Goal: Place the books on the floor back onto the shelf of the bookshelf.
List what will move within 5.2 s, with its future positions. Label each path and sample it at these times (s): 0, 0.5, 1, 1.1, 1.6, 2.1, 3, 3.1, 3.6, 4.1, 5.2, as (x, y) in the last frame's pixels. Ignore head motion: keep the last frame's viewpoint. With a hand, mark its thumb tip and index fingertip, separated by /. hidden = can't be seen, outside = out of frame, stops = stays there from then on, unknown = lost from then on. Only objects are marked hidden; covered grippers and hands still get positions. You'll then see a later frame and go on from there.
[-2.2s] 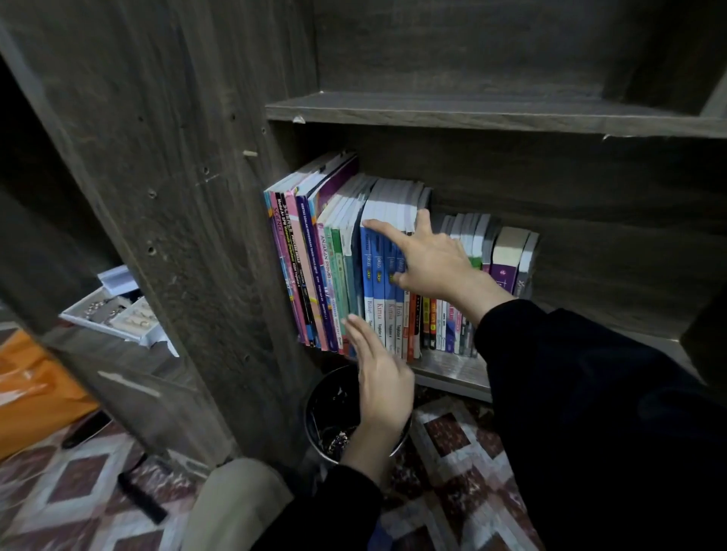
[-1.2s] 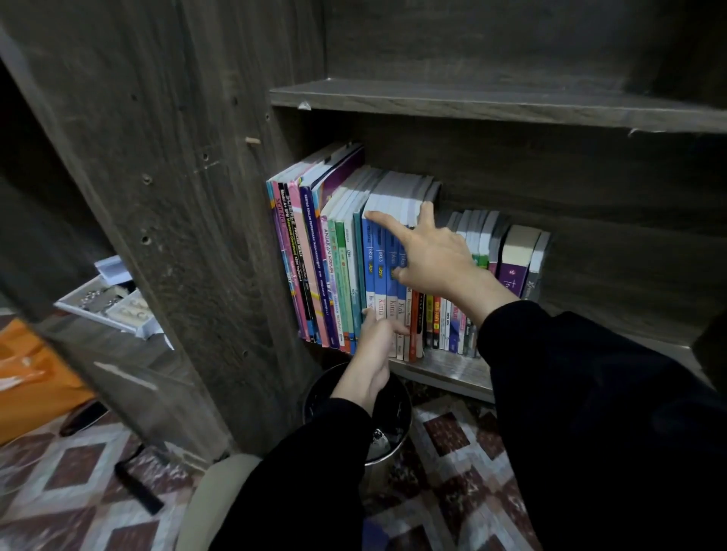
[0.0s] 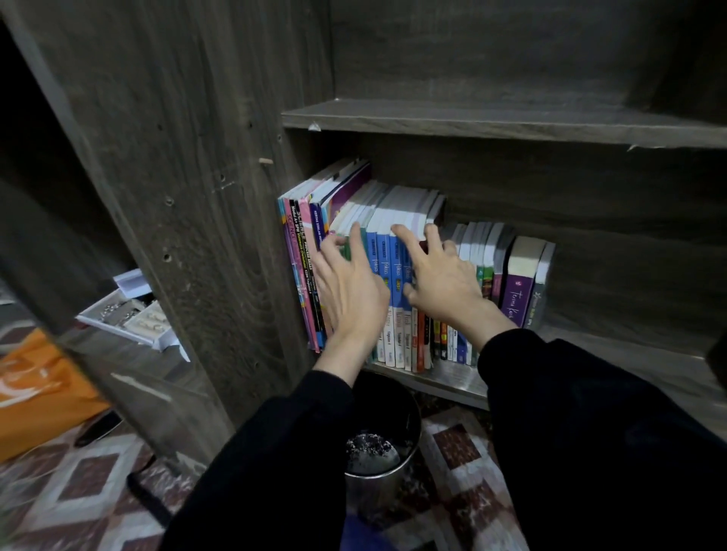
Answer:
left hand: (368, 273)/(350, 219) (360, 256)/(363, 206) (365, 270)/(345, 203) (364, 270)/(345, 203) (419, 264)/(341, 200) (435, 281)/(432, 215) (478, 297)/(473, 242) (474, 296)/(472, 242) (451, 320)/(447, 275) (454, 315)/(452, 252) (451, 305)/(452, 249)
right hand: (405, 281)/(396, 224) (405, 280)/(396, 221) (405, 288)/(422, 212) (410, 288)/(424, 220) (420, 285)/(423, 220) (474, 294)/(484, 246) (487, 309)/(519, 264) (493, 294)/(519, 264) (495, 288)/(519, 268) stops

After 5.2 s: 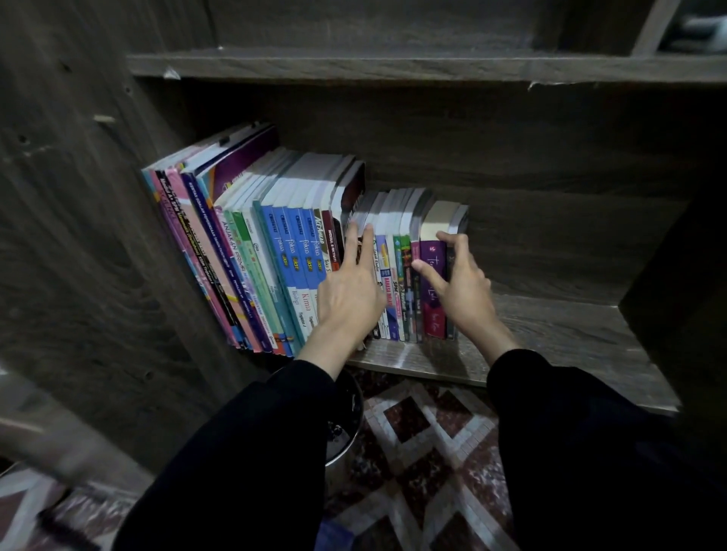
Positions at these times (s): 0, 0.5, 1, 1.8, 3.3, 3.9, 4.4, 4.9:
pair of thin white-spined books: hidden hidden (369, 267) (407, 402) (432, 283) (416, 288) stops
thick purple book: (433, 286) (433, 286) (433, 286) (449, 288) (461, 289) (439, 283) (438, 286) (432, 284)
gray paperback book: (458, 224) (458, 224) (458, 224) (479, 290) (491, 286) (465, 277) (463, 283) (454, 278)
left hand: (371, 280)/(368, 218) (368, 279)/(371, 233) (383, 278)/(361, 228) (411, 327)/(421, 264) (432, 299)/(416, 226) (428, 305)/(392, 227) (408, 318)/(379, 265) (405, 308)/(370, 272)
right hand: (415, 257)/(441, 235) (415, 258)/(439, 235) (415, 258)/(439, 235) (456, 273)/(462, 248) (464, 281)/(468, 246) (426, 327)/(472, 264) (434, 335)/(475, 307) (410, 324)/(457, 293)

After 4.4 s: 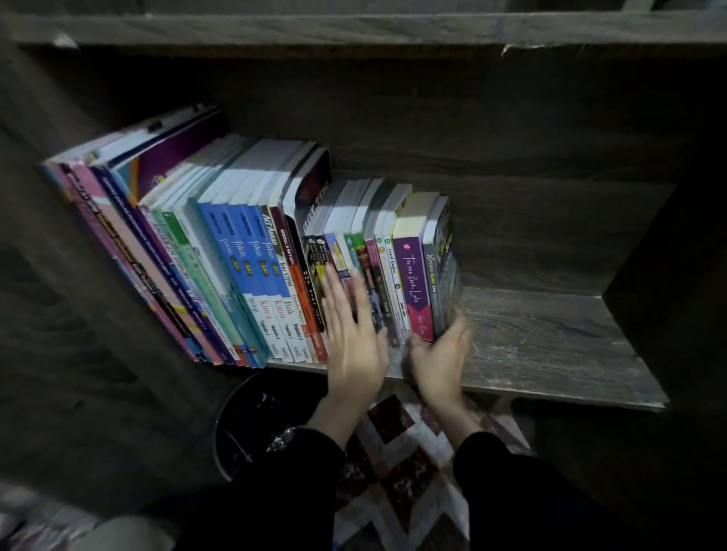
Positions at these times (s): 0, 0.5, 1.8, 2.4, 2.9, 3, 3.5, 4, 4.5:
book with green-topped dark spine: (365, 267) (365, 267) (365, 267) (365, 267) (342, 282) (342, 282) (306, 337) hidden (213, 354)
thick purple book: (415, 284) (404, 281) (390, 316) stops
gray paperback book: (440, 282) (428, 276) (418, 324) stops
left hand: (381, 322)/(345, 265) (378, 310)/(337, 273) (344, 263)/(309, 203) (353, 269)/(360, 214) (350, 303)/(344, 258) (379, 288)/(353, 255) (359, 317)/(330, 244) (279, 315)/(268, 219) (295, 240)/(291, 149)
right hand: (411, 338)/(454, 305) (386, 327)/(435, 290) (363, 264)/(384, 201) (363, 267)/(371, 217) (363, 290)/(369, 215) (379, 290)/(370, 214) (374, 257)/(333, 189) (371, 270)/(321, 213) (396, 278)/(347, 218)

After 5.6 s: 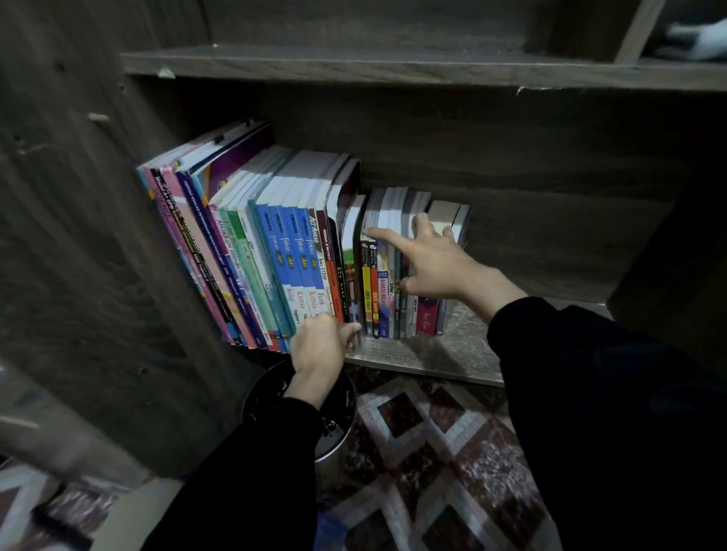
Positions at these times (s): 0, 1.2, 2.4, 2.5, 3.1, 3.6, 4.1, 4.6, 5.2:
book with green-topped dark spine: (353, 290) (345, 246) stops
book with lavender-blue spine: (384, 287) (384, 287) (384, 287) (384, 287) (384, 287) (374, 275) (373, 280) (375, 280) (375, 273)
left hand: (359, 319)/(336, 339) (391, 320)/(382, 307) (376, 273)/(366, 224) (374, 275)/(358, 227) (377, 288)/(357, 220) (379, 298)/(370, 235) (378, 293)/(358, 242) (371, 291)/(360, 222) (367, 269)/(366, 220)
right hand: (406, 276)/(368, 220) (399, 273)/(390, 212) (397, 275)/(380, 220) (392, 273)/(379, 220) (394, 273)/(378, 219) (392, 274)/(379, 220) (396, 275)/(372, 219) (394, 276)/(372, 229) (403, 280)/(382, 217)

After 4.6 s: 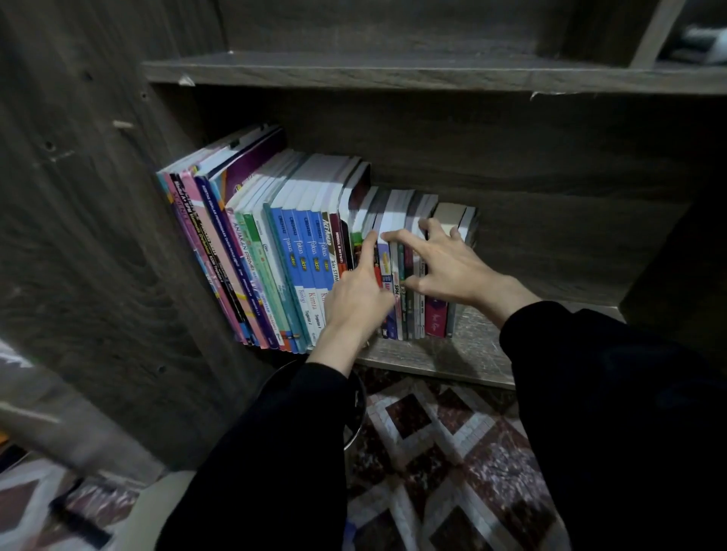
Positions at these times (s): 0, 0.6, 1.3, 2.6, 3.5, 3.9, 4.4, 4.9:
book with lavender-blue spine: (386, 282) (387, 274) (382, 291) (379, 265) (374, 291) (373, 261) stops
left hand: (382, 293)/(371, 224) (378, 271)/(377, 223) (383, 292)/(363, 235) (365, 209)/(365, 161) (404, 344)/(372, 302) (406, 314)/(382, 285) (372, 285)/(371, 222) (369, 281)/(374, 216)
right hand: (405, 278)/(383, 231) (414, 282)/(394, 219) (408, 284)/(395, 221) (409, 281)/(392, 221) (400, 282)/(381, 222) (397, 279)/(379, 220) (400, 271)/(407, 215) (397, 275)/(410, 217)

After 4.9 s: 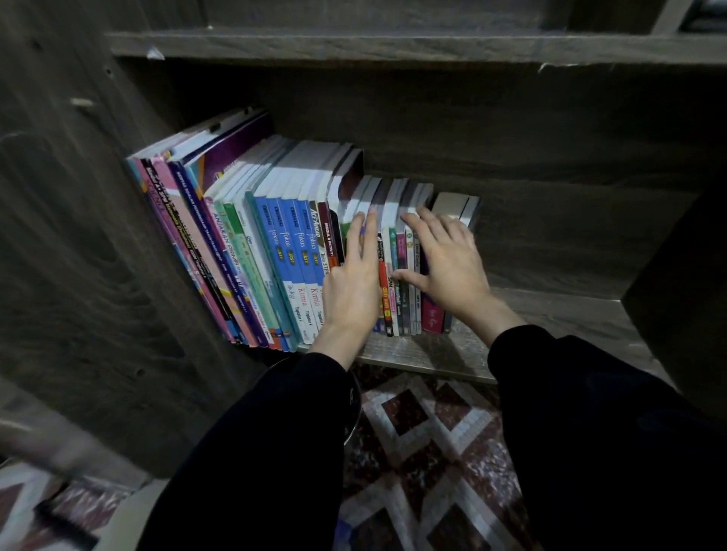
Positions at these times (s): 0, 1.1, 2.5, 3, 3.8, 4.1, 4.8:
thin white book: (390, 278) (380, 323) (387, 279) (376, 285) (371, 240) stops
thin book with teal-green spine: (395, 278) (395, 278) (395, 278) (395, 278) (395, 278) (395, 278) (395, 254)
left hand: (363, 276)/(367, 206) (373, 299)/(364, 233) (375, 241)/(374, 192) (399, 342)/(369, 296) (392, 293)/(381, 267) (395, 259)/(395, 199) (402, 268)/(380, 215)
right hand: (392, 269)/(406, 208) (427, 270)/(383, 189) (421, 275)/(394, 213) (421, 276)/(389, 212) (418, 278)/(387, 206) (421, 281)/(402, 206) (417, 277)/(400, 208)

